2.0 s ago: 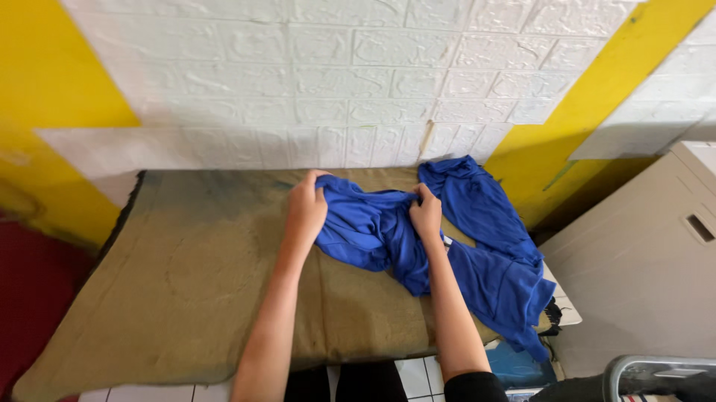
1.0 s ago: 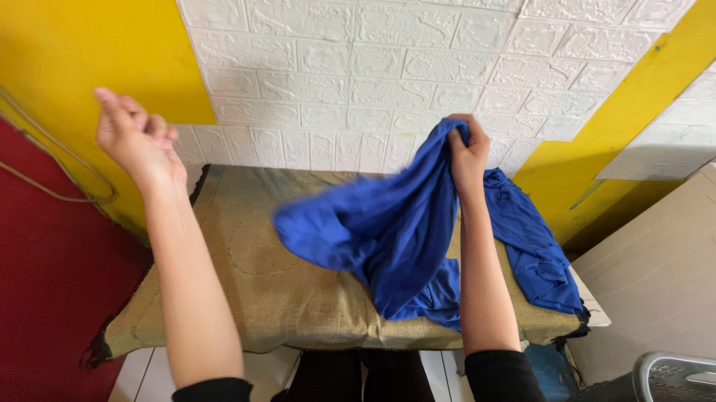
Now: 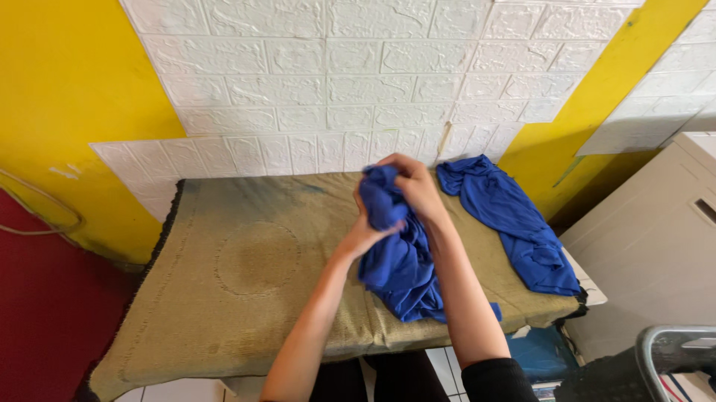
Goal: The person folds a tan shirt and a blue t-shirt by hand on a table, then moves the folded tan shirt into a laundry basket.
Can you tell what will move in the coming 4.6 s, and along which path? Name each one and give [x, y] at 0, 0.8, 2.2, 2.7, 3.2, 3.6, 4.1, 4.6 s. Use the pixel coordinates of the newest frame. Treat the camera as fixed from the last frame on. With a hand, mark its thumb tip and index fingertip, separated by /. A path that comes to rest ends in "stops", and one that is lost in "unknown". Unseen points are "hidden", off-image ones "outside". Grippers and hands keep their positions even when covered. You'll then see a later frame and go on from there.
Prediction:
blue t-shirt: [397, 248] [294, 245] [278, 225] [302, 229] [313, 233] [313, 225] [317, 219] [319, 218]
left hand: [398, 224]/[365, 184] [292, 220]/[284, 209] [338, 240]/[334, 228] [308, 234]/[309, 219] [288, 224]/[283, 222] [278, 217]/[285, 215] [325, 247]/[316, 225] [242, 223]/[245, 219]
right hand: [388, 179]/[376, 166] [313, 240]/[313, 215] [363, 215]/[366, 217] [385, 216]/[391, 212] [412, 199]/[418, 199] [393, 200]/[396, 198] [411, 208]/[415, 200] [421, 201]/[423, 202]

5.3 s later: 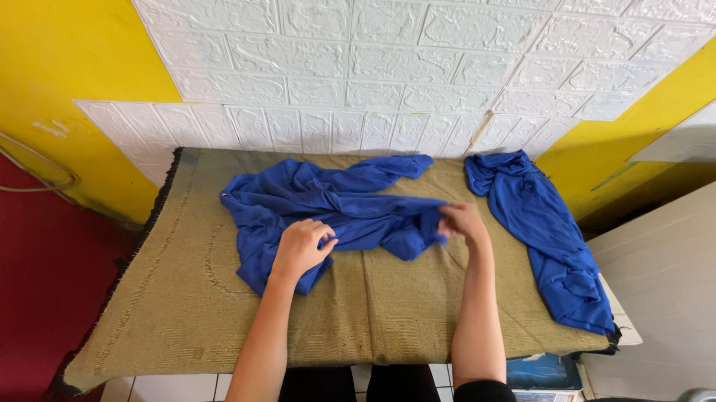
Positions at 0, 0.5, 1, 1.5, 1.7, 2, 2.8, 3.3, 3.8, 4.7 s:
blue t-shirt: [324, 210] [324, 208] [326, 208] [341, 217] [344, 236] [352, 241] [352, 256] [362, 256] stops
left hand: [336, 241]/[330, 237] [328, 248]/[316, 231] [309, 244]/[310, 232] [280, 257]/[290, 253] [307, 285]/[316, 276] [317, 303]/[320, 289] [382, 258]/[387, 238] [376, 194]/[372, 174] [373, 169]/[368, 163] [330, 171]/[322, 162]
right hand: [440, 205]/[438, 205] [407, 222]/[426, 203] [454, 201]/[450, 200] [482, 233]/[479, 225] [473, 260]/[467, 254] [493, 278]/[492, 272] [444, 245]/[451, 224] [439, 199]/[446, 184] [477, 199]/[479, 193] [455, 185]/[453, 182]

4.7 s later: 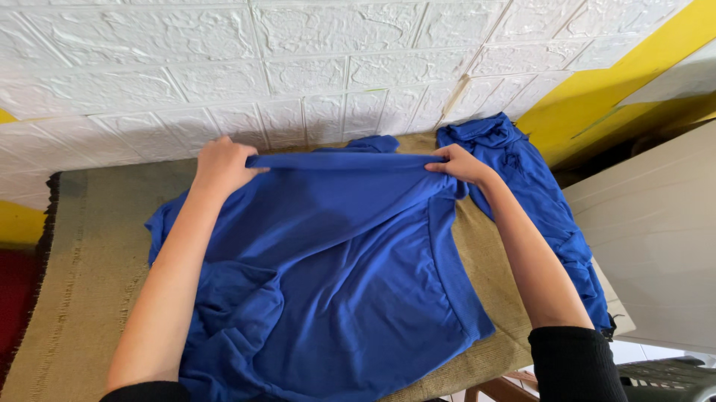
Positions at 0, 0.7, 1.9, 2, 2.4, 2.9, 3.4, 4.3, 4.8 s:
blue t-shirt: [324, 268] [326, 243] [315, 245] [316, 247] [337, 255] [331, 259] [298, 305] [294, 253] [289, 242]
left hand: [267, 170]/[254, 159] [308, 159]/[258, 129] [442, 306]/[446, 280] [443, 301]/[447, 280] [415, 324]/[407, 292] [260, 303]/[204, 284] outside [155, 355]/[125, 358] [104, 283]/[104, 289]
right hand: [426, 166]/[424, 162] [399, 135]/[413, 114] [465, 265]/[463, 267] [482, 264]/[480, 266] [460, 319]/[469, 291] [324, 322]/[321, 299] [214, 286]/[207, 257] [201, 174]/[176, 160] [174, 155]/[172, 154]

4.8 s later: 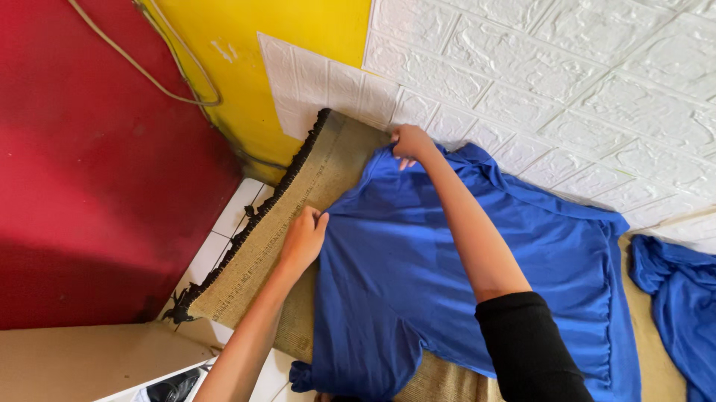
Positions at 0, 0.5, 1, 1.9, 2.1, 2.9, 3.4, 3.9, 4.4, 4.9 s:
blue t-shirt: [459, 262] [445, 256] [452, 260] [451, 269] [450, 260] [454, 231] [448, 232] [442, 219] [450, 231] [445, 226]
left hand: [326, 213]/[318, 217] [297, 207]/[290, 205] [357, 256]/[350, 217] [380, 317]/[391, 312] [360, 305]/[375, 301] [408, 232]/[395, 216] [378, 312]/[381, 293] [419, 239]/[396, 205] [465, 268]/[468, 260] [470, 242]/[459, 236]
right hand: [400, 149]/[396, 147] [363, 136]/[368, 122] [421, 263]/[425, 235] outside/[600, 396] outside/[595, 397] [589, 321]/[595, 329] [584, 317]/[591, 321] [582, 321]/[587, 332] [581, 331]/[580, 327] [590, 313]/[587, 309]

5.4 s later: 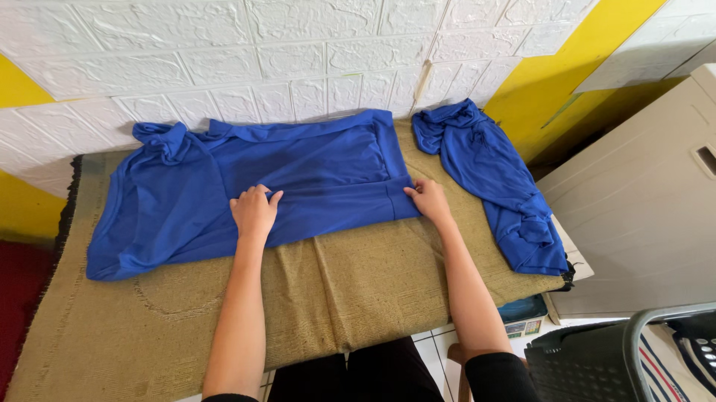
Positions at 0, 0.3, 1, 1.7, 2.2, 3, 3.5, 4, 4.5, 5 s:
blue t-shirt: [260, 190] [260, 190] [261, 191] [271, 194] [278, 196] [277, 194] [279, 194] [278, 198] stops
left hand: [280, 193]/[266, 193] [280, 188]/[265, 190] [337, 230]/[358, 209] [353, 232]/[376, 211] [330, 198]/[329, 192] [303, 192]/[292, 197] [353, 223]/[345, 197] [324, 241]/[352, 218] [330, 238]/[327, 213] [207, 248]/[169, 249]
right hand: [405, 189]/[413, 188] [406, 183]/[414, 184] [409, 211]/[411, 190] [436, 201]/[432, 190] [420, 187]/[426, 191] [425, 185]/[430, 181] [360, 242]/[358, 211] [426, 226]/[406, 206] [332, 235]/[326, 209] [268, 214]/[273, 201]

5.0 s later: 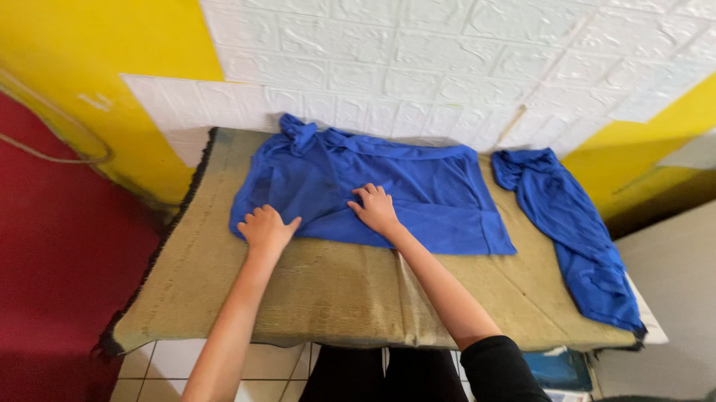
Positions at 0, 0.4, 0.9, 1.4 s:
left hand: [297, 221]/[267, 214] [268, 189]/[257, 193] [237, 207]/[231, 211] [233, 215]/[222, 217]
right hand: [350, 204]/[355, 194] [340, 185]/[349, 184] [322, 228]/[318, 199] [362, 250]/[328, 230]

